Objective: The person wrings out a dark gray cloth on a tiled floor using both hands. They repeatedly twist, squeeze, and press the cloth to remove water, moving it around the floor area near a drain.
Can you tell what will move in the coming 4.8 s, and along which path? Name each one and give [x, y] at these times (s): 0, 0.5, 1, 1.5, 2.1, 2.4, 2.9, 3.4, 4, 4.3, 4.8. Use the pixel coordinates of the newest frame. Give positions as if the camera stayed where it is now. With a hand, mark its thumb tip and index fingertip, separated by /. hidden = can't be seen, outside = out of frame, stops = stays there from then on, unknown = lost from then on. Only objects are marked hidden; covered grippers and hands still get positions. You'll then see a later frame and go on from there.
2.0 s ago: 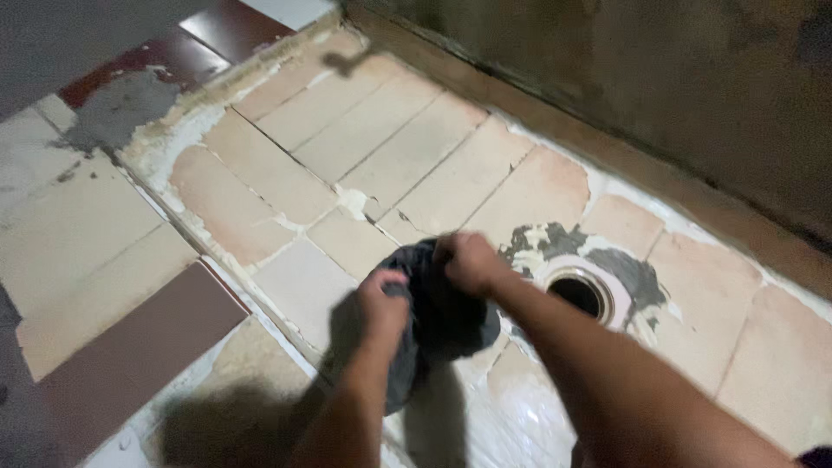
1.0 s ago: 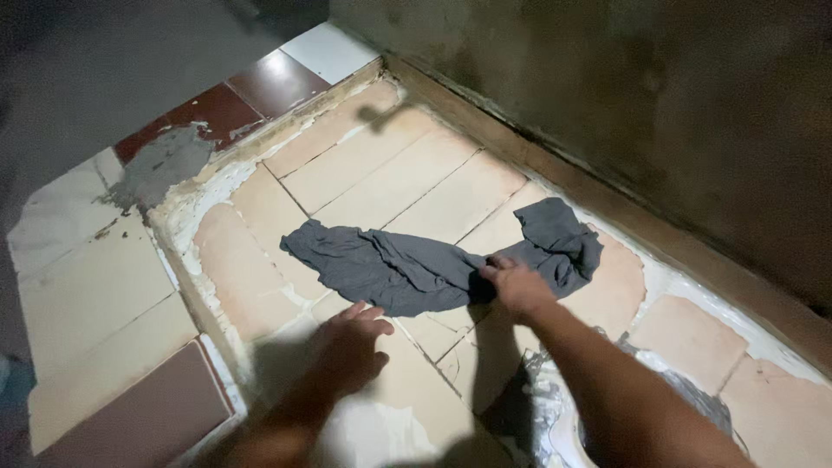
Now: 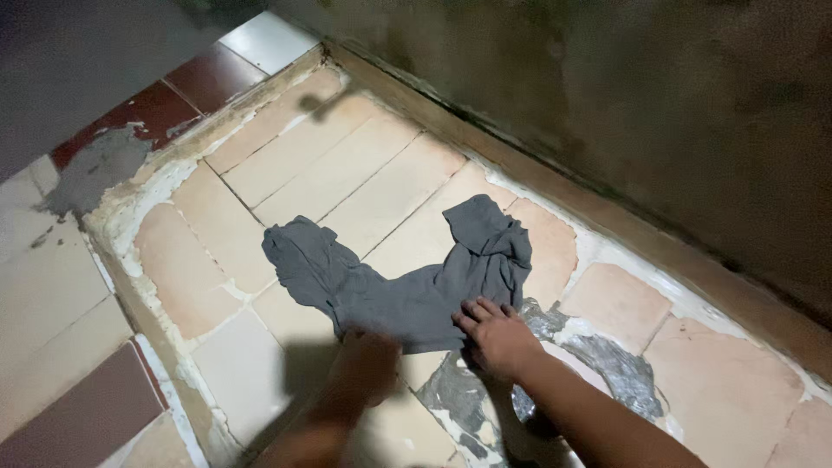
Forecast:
dark gray cloth: [410, 302] [421, 307] [424, 310] [424, 300] [401, 267] [416, 199] [431, 187] [421, 209] [423, 282] [459, 419] outside
left hand: [388, 374]/[391, 358] [390, 374]/[386, 366] [402, 393]/[400, 375] [411, 349]/[398, 301] [395, 320]/[404, 293] [406, 221]/[414, 194] [414, 192]/[428, 171] [402, 212]/[421, 193] [387, 315]/[415, 293] outside outside
right hand: [472, 352]/[456, 312] [489, 345]/[456, 314] [490, 337]/[462, 316] [489, 335]/[471, 323] [426, 299]/[446, 246] [435, 221]/[458, 188] [433, 208]/[463, 189] [410, 242]/[444, 219] [406, 355]/[440, 328] outside outside

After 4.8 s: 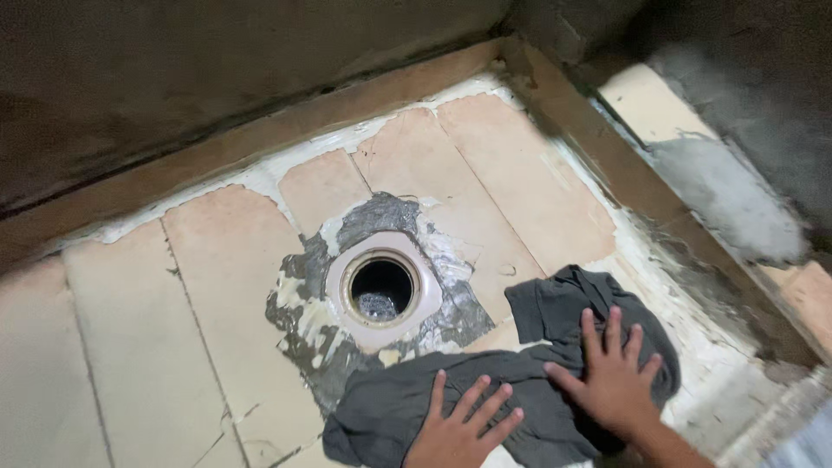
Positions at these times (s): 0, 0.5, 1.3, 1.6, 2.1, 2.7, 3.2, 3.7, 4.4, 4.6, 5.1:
dark gray cloth: [520, 383] [530, 285] [548, 255] [579, 327] [599, 347] [476, 186] [446, 113] [467, 157] [566, 337] [538, 387] [378, 455]
left hand: [504, 447]/[519, 409] [532, 349]/[537, 301] [561, 311]/[556, 262] [564, 384]/[567, 360] [638, 392]/[624, 359] [470, 239]/[481, 204] [446, 138]/[456, 109] [474, 190]/[480, 155] [540, 407]/[568, 371] outside/[519, 427] outside
right hand: [551, 368]/[588, 311] [544, 268]/[551, 214] [575, 260]/[585, 218] [596, 352]/[622, 312] [551, 380]/[570, 339] [481, 198]/[475, 161] [456, 107]/[458, 80] [484, 156]/[488, 124] [574, 368]/[608, 341] [530, 416]/[569, 381] outside

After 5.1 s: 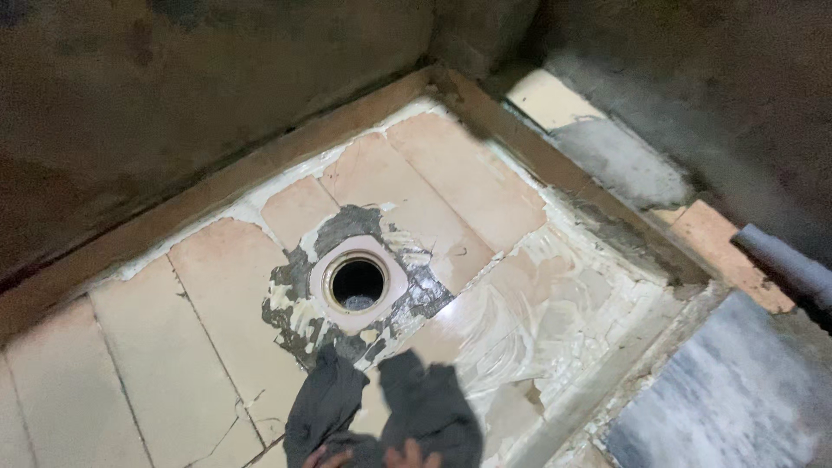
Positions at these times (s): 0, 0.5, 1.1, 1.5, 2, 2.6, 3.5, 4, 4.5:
dark gray cloth: [390, 419] [548, 295] [646, 152] [634, 140] [595, 105] [677, 185] [717, 225] [694, 231] [715, 239]
gray corrugated hose: [788, 263] [788, 263] [788, 263] [788, 263] [788, 263] [788, 263] outside outside outside
left hand: [372, 463]/[379, 444] [492, 299]/[503, 270] [633, 151]/[625, 118] [612, 147]/[602, 113] [565, 94]/[557, 68] [655, 207]/[657, 172] [723, 267]/[699, 208] [773, 272]/[757, 234] [800, 284]/[774, 250]
right hand: [428, 456]/[435, 430] [549, 271]/[561, 267] [662, 200]/[658, 159] [612, 169]/[622, 134] [563, 111]/[571, 78] [668, 246]/[682, 185] outside outside outside

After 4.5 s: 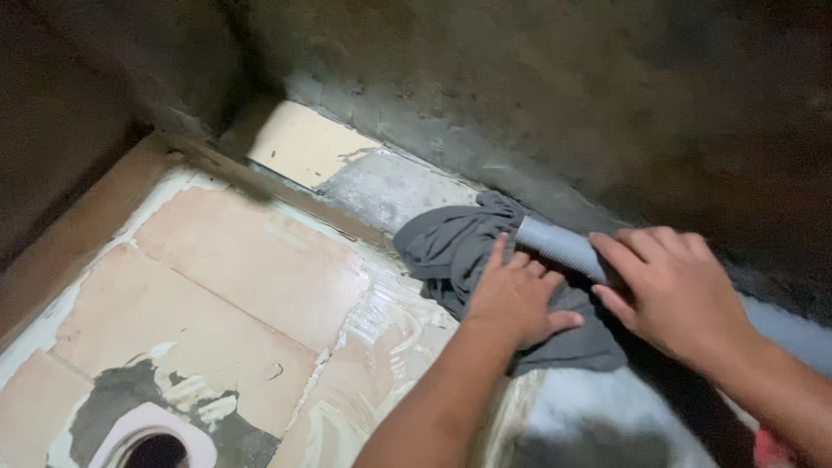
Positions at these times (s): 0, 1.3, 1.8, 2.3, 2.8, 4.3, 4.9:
dark gray cloth: [501, 279] [543, 294] [523, 361] [440, 434] [422, 437] [316, 443] [314, 310]
gray corrugated hose: [682, 289] [743, 350] [743, 350] [678, 433] [642, 351] [573, 360] [573, 360]
left hand: [579, 325]/[557, 273] [568, 333]/[547, 274] [503, 400]/[479, 358] outside/[337, 410] outside/[385, 457] outside [330, 375]/[317, 312]
right hand: [602, 297]/[595, 235] [566, 367]/[580, 293] [533, 415]/[530, 352] [590, 462]/[573, 328] [598, 367]/[545, 325] [323, 467]/[334, 387] [316, 329]/[317, 279]

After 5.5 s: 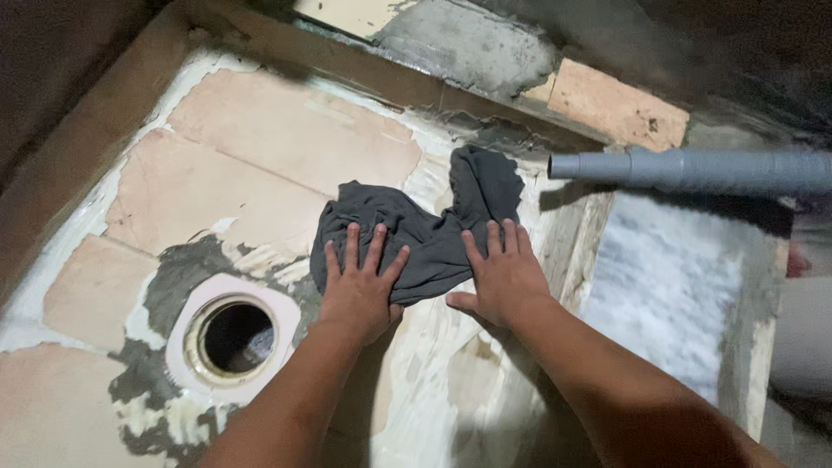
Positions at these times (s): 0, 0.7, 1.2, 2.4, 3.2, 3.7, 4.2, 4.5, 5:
dark gray cloth: [422, 234] [430, 269] outside [691, 343] outside outside outside [661, 465] outside
left hand: [399, 309]/[405, 249] [361, 317]/[375, 294] outside [720, 347]/[709, 275] outside outside outside [659, 462]/[665, 404] outside
right hand: [448, 299]/[471, 232] [466, 342]/[461, 287] outside [673, 349]/[717, 289] outside outside outside [661, 461]/[681, 409] outside

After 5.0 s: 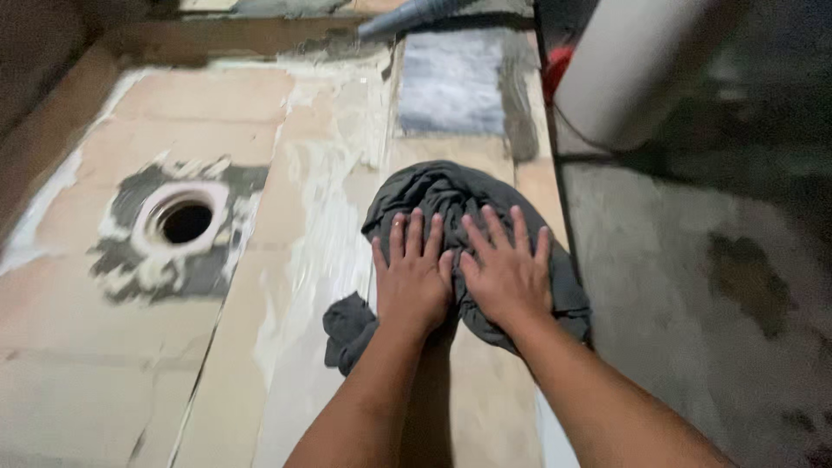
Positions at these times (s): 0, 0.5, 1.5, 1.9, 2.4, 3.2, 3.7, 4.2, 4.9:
dark gray cloth: [455, 254] [453, 325] [459, 182] [466, 274] [454, 393] [552, 231] [435, 316] [408, 360] [491, 265]
left hand: [450, 250]/[436, 210] [457, 336]/[445, 287] [459, 165]/[447, 132] [463, 282]/[450, 238] [438, 430]/[440, 392] outside [405, 342]/[406, 350] [380, 339]/[398, 334] [359, 160]/[359, 170]
right hand: [463, 252]/[469, 211] [471, 342]/[473, 289] [469, 162]/[479, 133] [474, 273]/[480, 235] [479, 413]/[479, 380] [586, 43]/outside [455, 397]/[476, 355] [428, 332]/[427, 323] [735, 51]/[758, 7]

